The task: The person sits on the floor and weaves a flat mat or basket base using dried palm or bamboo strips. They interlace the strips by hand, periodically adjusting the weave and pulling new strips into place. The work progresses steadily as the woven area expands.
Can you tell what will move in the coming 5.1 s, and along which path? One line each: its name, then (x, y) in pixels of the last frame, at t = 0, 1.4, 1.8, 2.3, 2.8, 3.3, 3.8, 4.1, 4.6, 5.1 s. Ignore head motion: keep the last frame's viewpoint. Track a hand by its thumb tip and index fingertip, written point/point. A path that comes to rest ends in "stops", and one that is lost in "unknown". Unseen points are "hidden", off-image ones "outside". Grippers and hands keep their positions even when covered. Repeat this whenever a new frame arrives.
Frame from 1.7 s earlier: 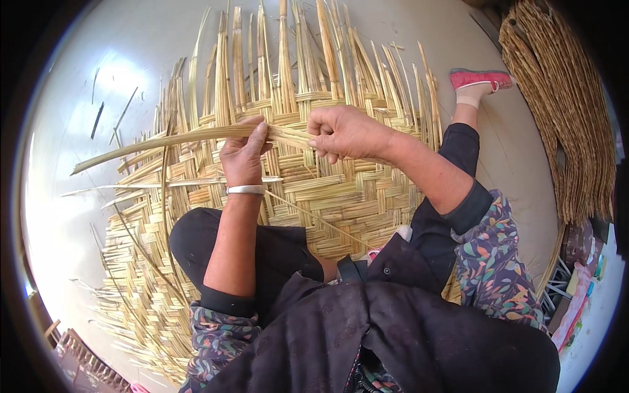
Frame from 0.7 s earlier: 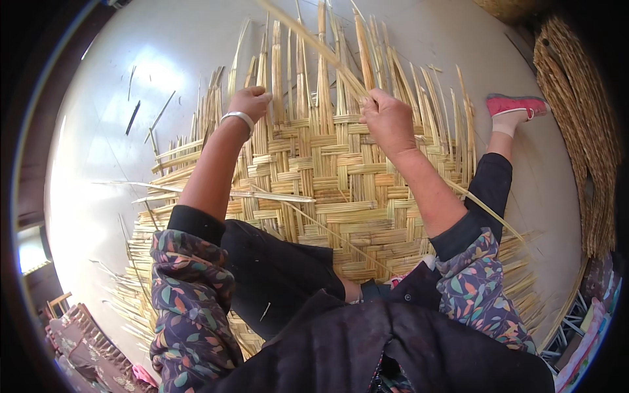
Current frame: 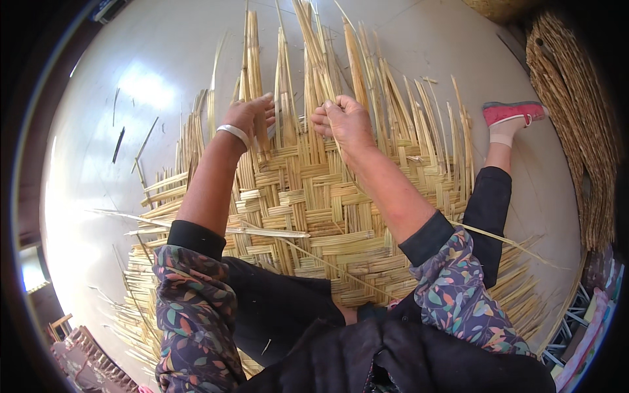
long bunch of flat reed strips: (327, 93) (316, 101) (312, 98) (306, 106) (298, 108) (318, 137) (321, 138) (287, 142) (284, 146) (298, 143)
left hand: (268, 92)/(270, 104) (261, 74)/(290, 88) (267, 74)/(294, 86) (239, 60)/(256, 57) (242, 75)/(245, 72) (222, 142)/(222, 139) (196, 154)/(199, 155) (191, 157)/(201, 159) (213, 131)/(218, 128) (242, 137)/(237, 135)
right hand: (326, 102)/(322, 108) (317, 106)/(311, 112) (314, 109)/(309, 113) (310, 111)/(309, 117) (309, 115)/(313, 123) (330, 137)/(336, 141) (339, 129)/(344, 128) (240, 151)/(244, 149) (239, 147)/(250, 145) (243, 140)/(255, 139)

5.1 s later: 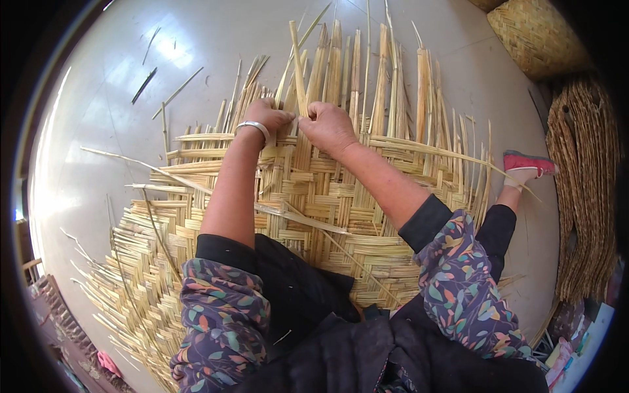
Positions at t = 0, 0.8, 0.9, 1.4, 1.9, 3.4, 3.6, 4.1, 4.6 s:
long bunch of flat reed strips: (354, 140) (356, 138) (356, 138) (354, 138) (355, 139) (409, 139) (418, 142) (443, 150) (468, 156)
left hand: (292, 116)/(284, 112) (282, 106)/(281, 102) (273, 104)/(273, 100) (247, 122)/(245, 118) (261, 124)/(248, 128) (361, 166)/(358, 131) (361, 164)/(357, 133) (429, 140)/(414, 136) (462, 154)/(451, 152)
right hand: (301, 119)/(310, 122) (299, 127)/(301, 125) (298, 130)/(298, 127) (302, 129)/(298, 127) (305, 134)/(298, 132) (448, 139)/(441, 137) (447, 143)/(446, 140) (469, 155)/(465, 156) (484, 164)/(480, 161)

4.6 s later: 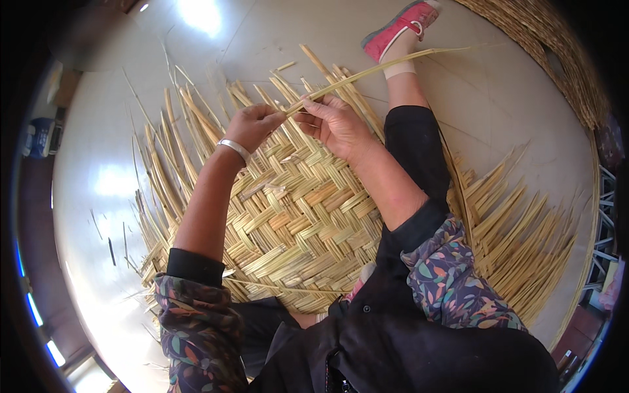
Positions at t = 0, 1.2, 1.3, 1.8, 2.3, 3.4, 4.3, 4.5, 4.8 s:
long bunch of flat reed strips: (290, 111) (316, 103) (315, 103) (316, 101) (309, 109) (195, 154) (197, 152) (203, 150) (224, 133)
thin tapered reed offcut: hidden (440, 52) (446, 52) (479, 55) (481, 96) (395, 97) stops
left hand: (283, 116)/(280, 122) (309, 102)/(311, 110) (309, 104)/(309, 110) (310, 104)/(308, 111) (301, 118)/(289, 120) (209, 165)/(209, 169) (210, 159)/(212, 164) (213, 157)/(215, 164) (225, 161)/(226, 156)
right hand: (308, 101)/(306, 101) (325, 89)/(323, 91) (325, 89)/(323, 92) (324, 89)/(321, 96) (338, 95)/(332, 96) (226, 143)/(232, 131) (224, 148)/(228, 137) (221, 146)/(225, 136) (217, 142)/(219, 132)

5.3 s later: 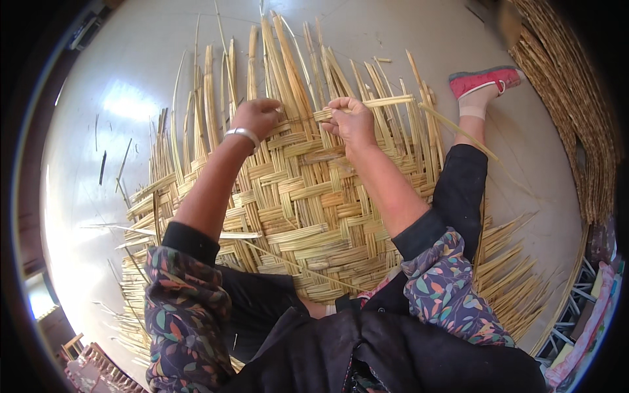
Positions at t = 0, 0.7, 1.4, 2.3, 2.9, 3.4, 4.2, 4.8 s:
long bunch of flat reed strips: (319, 116) (319, 121) (318, 118) (318, 109) (318, 106) stops
left hand: (275, 113)/(274, 108) (281, 153)/(268, 130) (280, 97)/(273, 95) (287, 108)/(293, 100) (295, 109)/(301, 97) (290, 112)/(294, 108) stops
right hand: (328, 111)/(327, 105) (324, 116)/(324, 115) (327, 110)/(324, 108) (330, 100)/(327, 95) (327, 97)/(327, 93) (322, 92)/(322, 87) (320, 96)/(321, 91) (317, 96)/(317, 91)

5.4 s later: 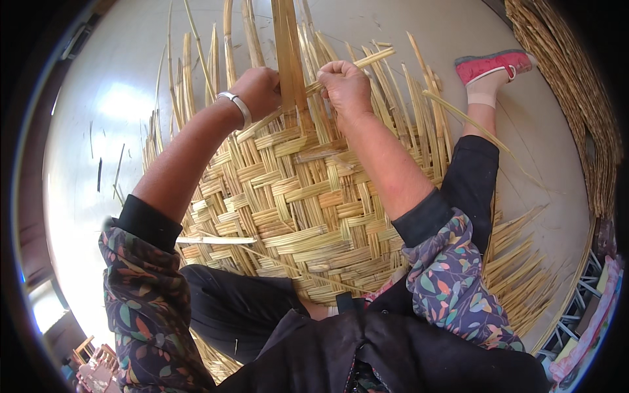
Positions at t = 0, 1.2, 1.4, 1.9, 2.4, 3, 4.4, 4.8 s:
long bunch of flat reed strips: (313, 88) (310, 83) (307, 82) (307, 83) (307, 81) (304, 80) (319, 77) (318, 77)
left hand: (279, 95)/(279, 91) (289, 83)/(294, 82) (286, 82)/(293, 81) (285, 81)/(291, 81) (285, 79)/(292, 83) (280, 77)/(288, 81) (297, 85)/(299, 81) (296, 83)/(299, 80)
right hand: (319, 77)/(321, 73) (311, 69)/(309, 66) (309, 67)/(306, 64) (308, 69)/(307, 64) (307, 67)/(305, 62) (305, 66)/(303, 59) (334, 58)/(342, 62) (334, 58)/(340, 60)

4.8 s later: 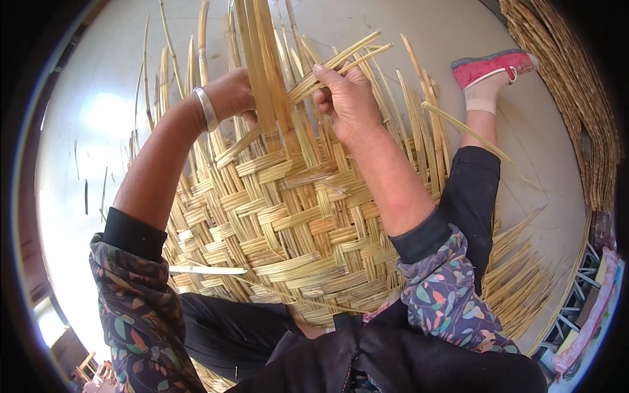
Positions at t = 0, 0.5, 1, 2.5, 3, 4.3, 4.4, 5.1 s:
long bunch of flat reed strips: (300, 91) (298, 92) (304, 118) (297, 108) (293, 104) (290, 105) (293, 103) (303, 120)
left hand: (276, 99)/(280, 95) (272, 99)/(277, 98) (261, 112)/(264, 109) (250, 133)/(252, 129) (244, 128)/(247, 125) (245, 128)/(246, 124) (246, 128)/(246, 124) (245, 155)/(236, 135)
right hand: (318, 69)/(324, 72) (305, 76)/(304, 78) (321, 105)/(319, 103) (297, 100)/(299, 104) (293, 92)/(294, 99) (284, 99)/(290, 96) (286, 99)/(290, 95) (313, 113)/(309, 113)

